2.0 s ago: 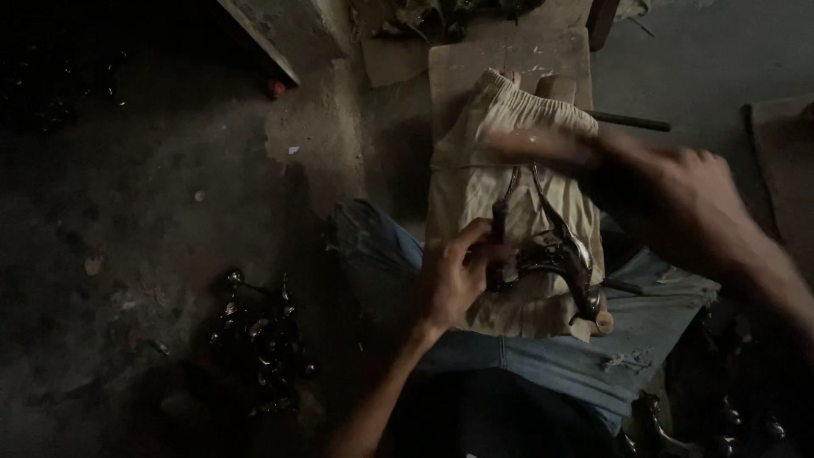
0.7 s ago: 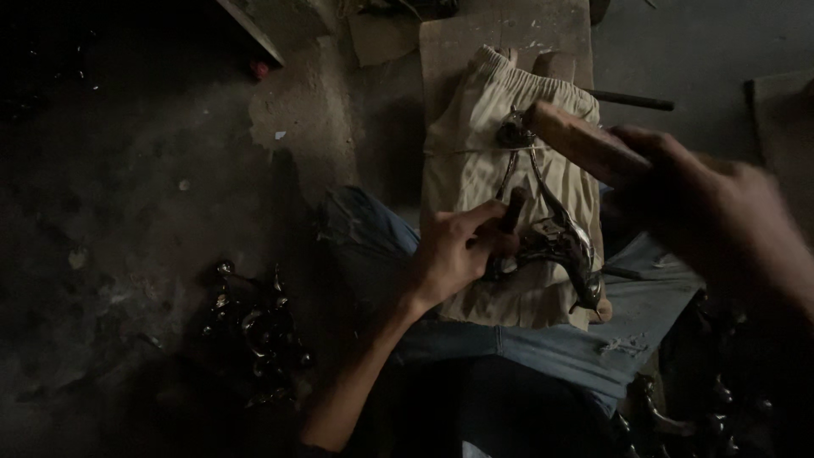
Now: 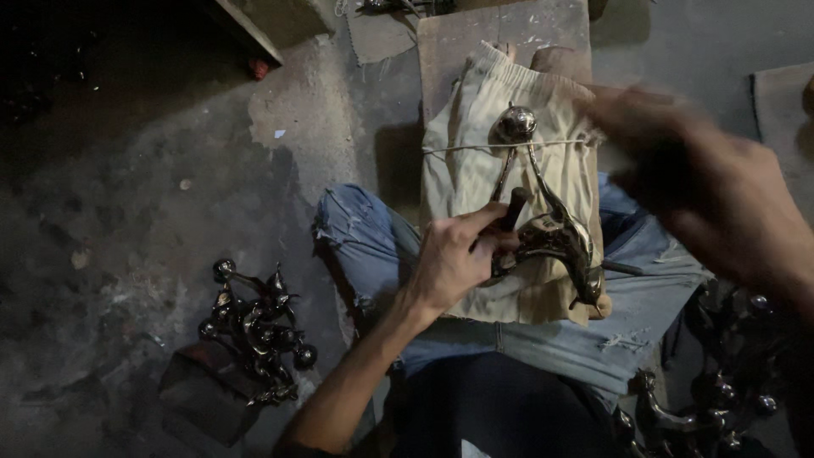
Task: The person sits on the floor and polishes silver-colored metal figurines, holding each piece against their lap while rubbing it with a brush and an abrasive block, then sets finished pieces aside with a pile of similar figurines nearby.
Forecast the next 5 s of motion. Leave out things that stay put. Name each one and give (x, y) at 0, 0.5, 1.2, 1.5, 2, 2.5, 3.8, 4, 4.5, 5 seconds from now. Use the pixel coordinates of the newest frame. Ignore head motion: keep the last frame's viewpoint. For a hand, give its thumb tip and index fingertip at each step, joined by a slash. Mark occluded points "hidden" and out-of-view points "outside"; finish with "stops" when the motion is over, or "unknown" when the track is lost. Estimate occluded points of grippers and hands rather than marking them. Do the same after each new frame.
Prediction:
dark wooden striking block: (649, 140) (653, 175) (656, 213) (748, 210) (728, 275) (724, 321) (740, 192) (685, 139) (544, 117) (577, 139)
short metal chisel: (510, 219) (512, 214) (530, 229) (546, 234) (551, 247) (545, 265) (486, 210) (480, 213) (482, 211) (501, 206)
left hand: (494, 233)/(512, 209) (500, 231)/(514, 211) (518, 240)/(541, 222) (522, 250)/(554, 223) (524, 255)/(560, 241) (505, 250)/(558, 250) (502, 227)/(494, 213) (494, 228)/(484, 213) (491, 218)/(495, 213) (494, 223)/(505, 203)
right hand: (626, 187)/(621, 103) (624, 206)/(603, 144) (643, 219)/(686, 139) (654, 254)/(667, 252) (640, 284)/(668, 267) (664, 304)/(700, 289) (659, 223)/(711, 175) (632, 181)/(664, 111) (600, 148)/(532, 114) (587, 142)/(522, 114)

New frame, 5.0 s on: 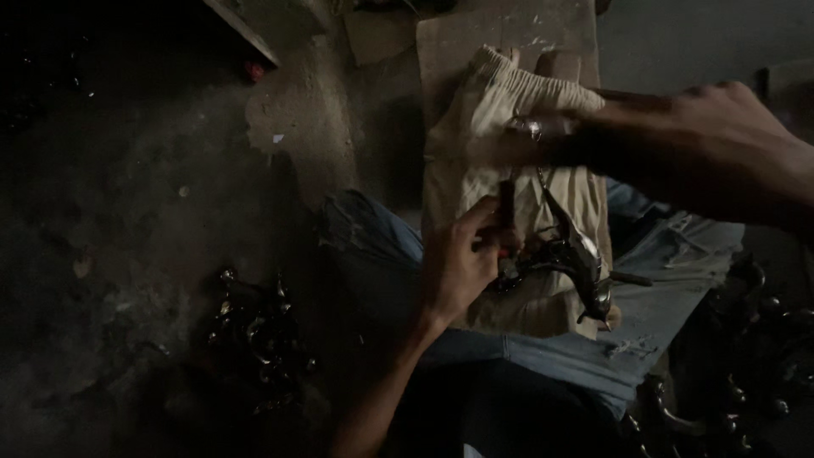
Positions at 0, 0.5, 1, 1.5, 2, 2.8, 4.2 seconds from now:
dark wooden striking block: (585, 146) (624, 193) (675, 239) (699, 249) (761, 253) hidden (657, 194)
short metal chisel: (506, 214) (534, 218) (555, 225) (561, 227) (547, 211) (544, 212) (467, 229)
left hand: (499, 231)/(511, 211) (523, 239)/(533, 214) (544, 241)/(564, 214) (541, 244)/(568, 214) (547, 232)/(560, 207) (531, 230)/(550, 200) (487, 237)/(484, 231)
right hand: (596, 149)/(528, 122) (646, 173)/(595, 169) (671, 249)/(690, 184) (658, 272)/(706, 204) (677, 289)/(711, 228) (664, 187)/(682, 124) (636, 243)/(653, 200)

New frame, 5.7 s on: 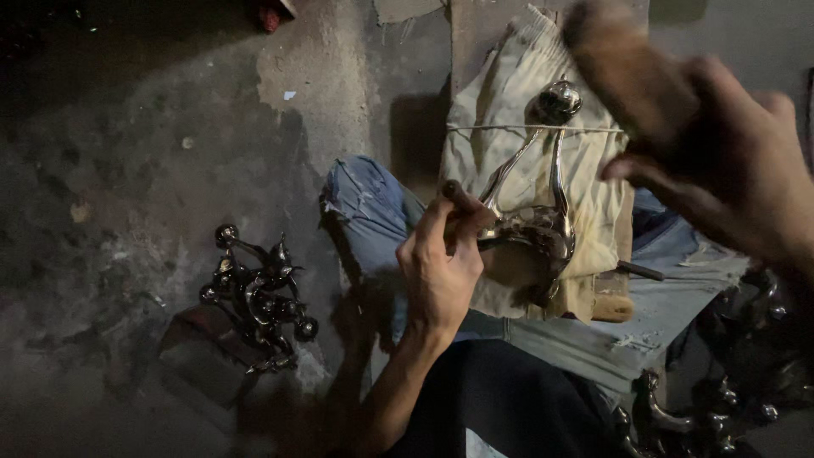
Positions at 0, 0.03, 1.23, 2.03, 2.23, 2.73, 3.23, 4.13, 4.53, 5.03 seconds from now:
dark wooden striking block: (649, 99) (629, 102) (566, 143) (651, 39) (547, 166) (545, 175) (546, 194) (697, 69) (624, 147) (711, 194)
short metal chisel: (468, 205) (468, 205) (477, 203) (464, 214) (466, 220) (464, 226) (474, 218) (489, 204) (514, 198) (542, 208)
left hand: (485, 209)/(473, 201) (484, 208)/(472, 200) (486, 204)/(483, 183) (475, 216)/(474, 209) (473, 218)/(473, 202) (478, 222)/(477, 216) (482, 234)/(478, 226) (485, 215)/(491, 202) (487, 213)/(506, 184) (520, 217)/(554, 197)
right hand: (616, 179)/(652, 95) (610, 177)/(646, 86) (600, 136)/(546, 95) (599, 134)/(541, 84) (611, 157)/(540, 126) (590, 151)/(505, 159) (601, 177)/(505, 160) (633, 141)/(646, 58) (650, 174)/(612, 133) (652, 214)/(655, 186)

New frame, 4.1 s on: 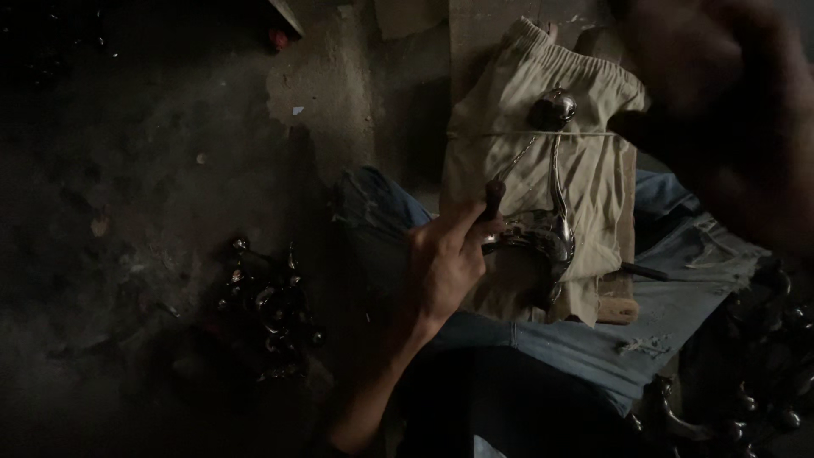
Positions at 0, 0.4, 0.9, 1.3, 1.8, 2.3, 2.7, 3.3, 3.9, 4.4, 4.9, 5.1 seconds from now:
dark wooden striking block: (687, 70) (623, 150) (714, 193) (728, 175) (607, 146) (577, 165) (543, 191) (501, 260) (592, 233) (728, 114) (715, 61) (589, 105)
short metal chisel: (491, 209) (515, 202) (543, 211) (492, 189) (493, 191) (481, 206) hidden hidden hidden (418, 221) (459, 197) (459, 199)
left hand: (487, 220)/(492, 206) (489, 218)/(507, 188) (521, 221)/(554, 200) (489, 206)/(505, 180) (478, 205)/(488, 183) (479, 218)/(476, 198) (461, 232)/(466, 231) (459, 263)/(426, 243) (467, 280)/(466, 251) (437, 235)/(429, 221) (470, 205)/(469, 197) (476, 207)/(471, 201)
right hand: (628, 142)/(637, 62) (650, 175)/(610, 136) (655, 215)/(657, 187) (682, 204)/(709, 168) (634, 172)/(649, 123) (615, 150)/(560, 117) (603, 175)/(536, 161) (557, 239)/(471, 240) (552, 255)/(463, 285) (653, 145)/(672, 124) (640, 120)/(667, 76) (584, 122)/(565, 75)

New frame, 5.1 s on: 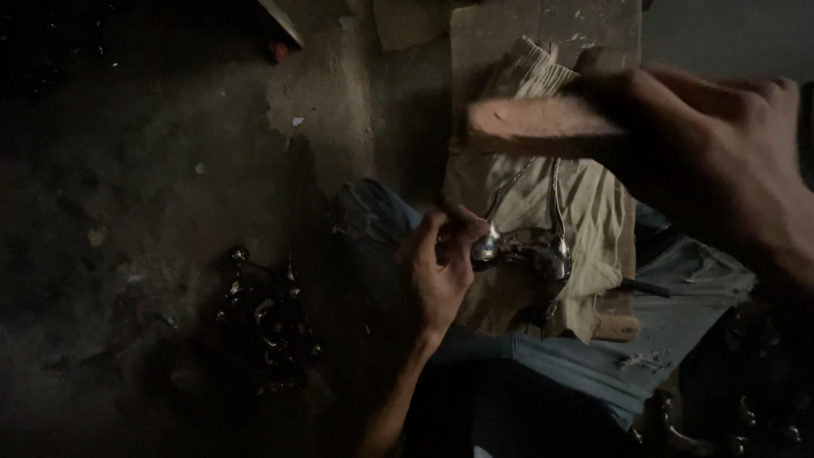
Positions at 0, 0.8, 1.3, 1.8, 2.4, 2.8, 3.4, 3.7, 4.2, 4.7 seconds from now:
dark wooden striking block: (591, 127) (541, 162) (567, 166) (700, 180) (690, 198) (708, 166) (652, 195) (651, 157) (645, 118) (619, 122)
short metal chisel: (460, 216) (469, 220) (453, 202) (524, 191) (552, 199) (547, 199) (532, 189) (518, 181) (500, 184) (490, 191)
left hand: (478, 225)/(473, 219) (479, 222)/(474, 216) (461, 213)/(460, 194) (510, 212)/(541, 170) (519, 218)/(556, 187) (527, 225)/(550, 182) (511, 207)/(535, 175) (500, 203)/(519, 173) (484, 206)/(496, 170) (480, 216)/(482, 181)
right hand: (586, 143)/(568, 98) (575, 143)/(454, 129) (624, 171)/(569, 119) (652, 205)/(679, 174) (640, 221)/(662, 169) (660, 220)/(662, 175) (645, 208)/(645, 158) (627, 179)/(622, 114) (601, 145)/(589, 84) (606, 157)/(584, 97)

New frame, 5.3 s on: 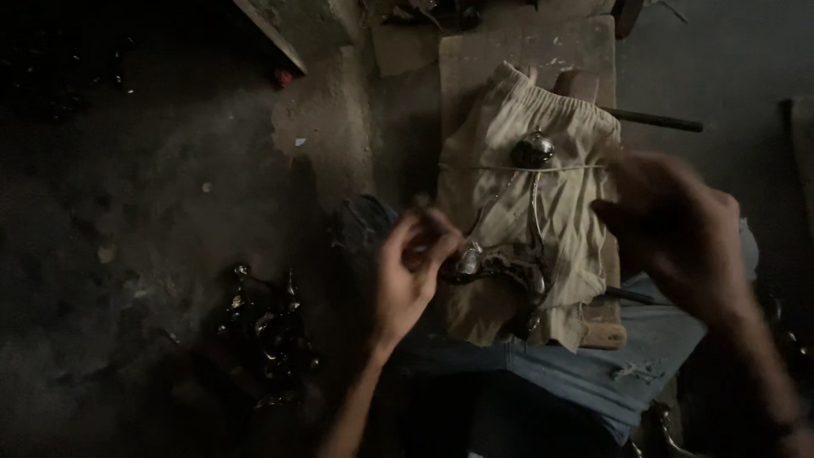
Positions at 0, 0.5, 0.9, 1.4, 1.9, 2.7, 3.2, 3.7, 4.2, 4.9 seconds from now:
dark wooden striking block: (655, 210) (690, 253) (640, 240) (644, 239) (648, 238) (584, 51) (553, 60) stops
short metal chisel: (435, 221) (489, 317) (500, 324) (518, 336) (423, 282) (390, 269) (403, 270) (397, 272) (426, 291) (401, 255)
silver deer figurine on a ball: (505, 261) (505, 261) (509, 253) (528, 269) (490, 233) (486, 244) (492, 236) (493, 239) (518, 247) (522, 248)
left hand: (452, 238)/(454, 230) (514, 321)/(495, 305) (550, 349)/(510, 303) (569, 337)/(538, 309) (423, 285)/(421, 256) (418, 301)/(410, 270) (428, 290)/(423, 279) (435, 287)/(439, 276) (453, 313)/(442, 304) (417, 244)/(418, 260)
right hand: (605, 220)/(613, 180) (616, 244)/(646, 221) (589, 240)/(612, 216) (589, 237)/(608, 219) (590, 237)/(612, 216) (579, 82)/(602, 27) (540, 39)/(531, 18) (558, 235)/(551, 224) (659, 277)/(673, 265) (691, 347)/(717, 330)

